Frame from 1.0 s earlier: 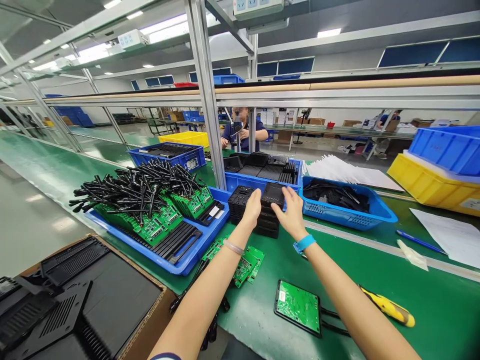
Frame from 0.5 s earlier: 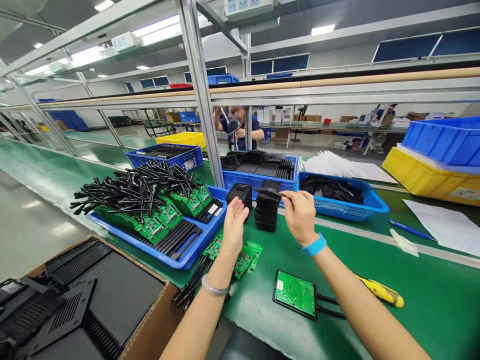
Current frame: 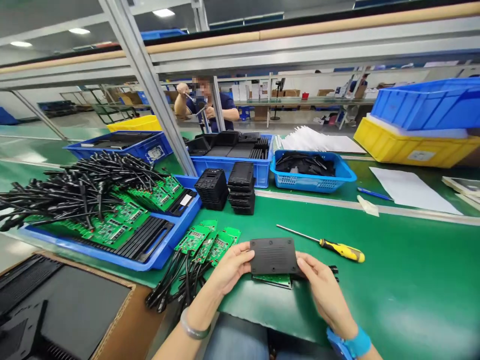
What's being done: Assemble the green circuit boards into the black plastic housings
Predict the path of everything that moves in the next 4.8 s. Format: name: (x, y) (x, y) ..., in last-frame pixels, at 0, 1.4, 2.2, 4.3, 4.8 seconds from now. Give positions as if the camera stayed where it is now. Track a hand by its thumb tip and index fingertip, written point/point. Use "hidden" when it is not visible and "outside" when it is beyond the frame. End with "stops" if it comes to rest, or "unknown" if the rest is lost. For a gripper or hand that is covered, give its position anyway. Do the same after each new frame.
black housing with circuit board and cables: (273, 279) (274, 268) (282, 259) (280, 283) (279, 283)
black plastic housing cover: (274, 256) (272, 263) (280, 275) (273, 284) (268, 285)
left hand: (258, 252)/(262, 247) (268, 257)/(256, 247) (264, 273)/(259, 248) (284, 340)/(277, 253) (281, 327)/(271, 250)
right hand: (299, 257)/(290, 252) (293, 283)/(284, 272) (299, 293)/(287, 285) unknown

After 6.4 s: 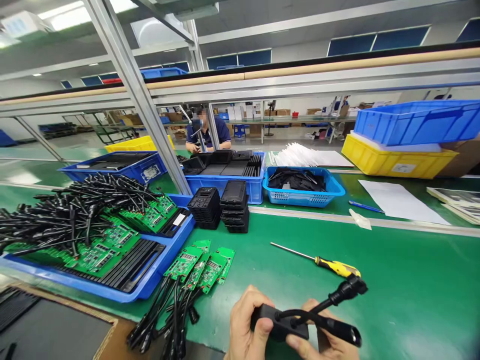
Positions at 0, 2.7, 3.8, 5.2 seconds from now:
black housing with circuit board and cables: (281, 324) (430, 269) stops
black plastic housing cover: (281, 318) (430, 265) stops
green circuit board with cables: (197, 271) (332, 261) (274, 298) (273, 304)
black plastic housing shell: hidden (204, 199) (284, 319) (279, 318)
left hand: (268, 325)/(274, 313) (202, 224)/(212, 216) (271, 313)/(286, 288) (273, 330)/(286, 295)
right hand: (289, 333)/(289, 319) (320, 298)/(313, 286) (300, 306)/(294, 310) (294, 295)/(298, 304)

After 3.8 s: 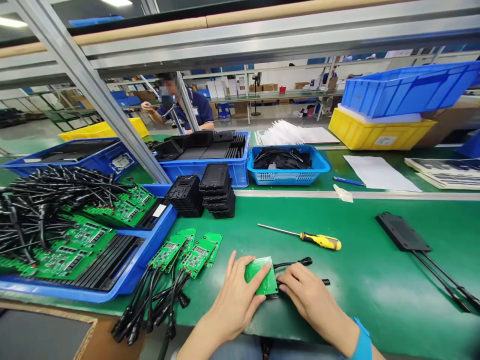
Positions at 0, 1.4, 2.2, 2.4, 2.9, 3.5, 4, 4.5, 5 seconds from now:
left hand: (257, 291)/(271, 267) (261, 304)/(272, 272) (259, 297)/(272, 273) (260, 296)/(272, 272) (263, 290)/(274, 278) (265, 311)/(274, 279) (269, 324)/(273, 281) (264, 314)/(271, 282) (266, 312)/(272, 280)
right hand: (283, 282)/(279, 285) (280, 271)/(283, 279) (282, 282)/(284, 290) (281, 286)/(282, 290) (280, 282)/(275, 283) (280, 280)/(275, 283) (280, 281)/(275, 283) (278, 283)/(274, 284) (270, 299)/(266, 275)

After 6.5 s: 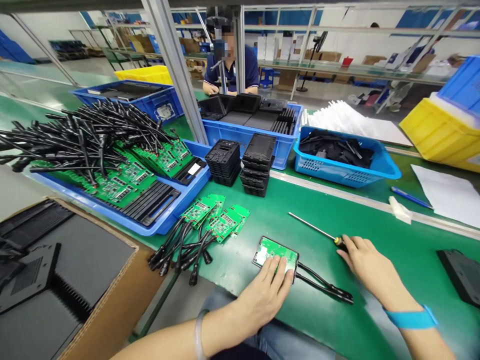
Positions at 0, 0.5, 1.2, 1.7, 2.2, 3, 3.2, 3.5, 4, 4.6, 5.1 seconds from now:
yellow and black screwdriver: (337, 241) (322, 255) (307, 217) (307, 217) (330, 245) (276, 265) (347, 292) (321, 286) (334, 236) (349, 238) (349, 238)
green circuit board with cables: (276, 257) (275, 255) (269, 253) (277, 262) (278, 263) (268, 252) (276, 266) (279, 267) (282, 267) (275, 260) (307, 253)
black plastic housing shell: (275, 260) (274, 258) (265, 257) (276, 265) (277, 266) (265, 255) (278, 277) (279, 276) (283, 273) (274, 265) (307, 255)
black plastic housing cover: hidden hidden hidden hidden hidden hidden hidden hidden (259, 147) (262, 147) (239, 137)
left hand: (282, 293)/(293, 271) (282, 300)/(292, 272) (285, 341)/(289, 271) (285, 295)/(292, 278) (289, 294)/(292, 278) (285, 304)/(294, 276) (283, 322)/(291, 251) (281, 299)/(288, 237) (286, 297)/(296, 257) (275, 155)/(252, 128) (251, 140)/(243, 133)
right hand: (338, 247)/(339, 243) (309, 244)/(313, 250) (272, 244)/(272, 242) (291, 231)/(286, 230) (302, 234)/(312, 237) (270, 258)/(271, 265) (306, 264)/(308, 271) (301, 271)/(303, 279) (331, 239)/(329, 239) (289, 284)/(286, 250) (319, 261)/(313, 254)

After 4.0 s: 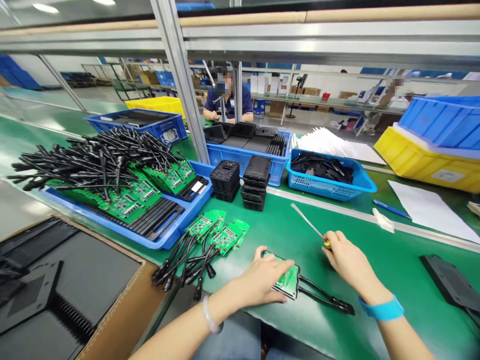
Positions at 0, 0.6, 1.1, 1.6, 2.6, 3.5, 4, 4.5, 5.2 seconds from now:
green circuit board with cables: (283, 276) (276, 271) (305, 259) (327, 249) hidden hidden hidden hidden hidden
black plastic housing shell: (284, 282) (280, 276) (314, 265) (334, 257) (303, 300) (299, 273) (323, 304) (337, 313) (329, 312)
black plastic housing cover: (257, 167) (261, 167) (242, 159) (263, 242) (291, 286) (293, 250) (307, 288) (317, 294) (314, 295)
left hand: (289, 306)/(296, 265) (272, 173)/(251, 151) (253, 162)/(245, 156) (263, 230)/(278, 231) (310, 337)/(289, 243) (278, 264)/(278, 252) (297, 300)/(296, 288) (301, 301)/(296, 294) (297, 308)/(300, 282)
right hand: (325, 247)/(324, 247) (291, 295)/(286, 261) (315, 266)/(310, 261) (335, 253)/(320, 251) (302, 324)/(299, 272) (322, 295)/(319, 278) (316, 310)/(312, 294) (318, 308)/(321, 281) (306, 305)/(309, 298)

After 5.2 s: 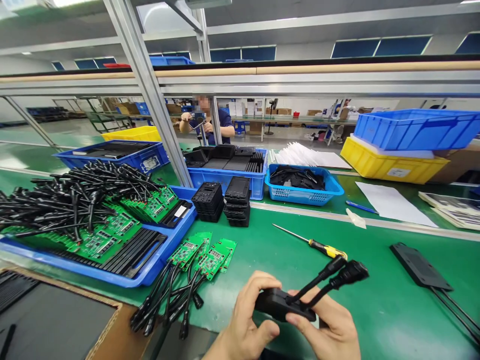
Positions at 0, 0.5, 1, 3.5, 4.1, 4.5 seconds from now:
black plastic housing shell: (285, 307) (287, 317) (313, 291) (423, 264) stops
black plastic housing cover: (285, 299) (288, 308) (313, 284) (425, 259) stops
green circuit board with cables: (212, 260) (212, 260) (212, 260) hidden (283, 277) (284, 296)
black plastic housing shell: hidden (209, 192) (209, 192) (209, 193) (291, 307) (291, 313)
left hand: (279, 318)/(282, 291) (283, 313)/(283, 302) (315, 314)/(320, 310) (206, 215)/(214, 208) (289, 296)/(291, 266) (286, 313)/(292, 281)
right hand: (287, 313)/(290, 305) (306, 330)/(298, 313) (314, 323)/(313, 275) unknown

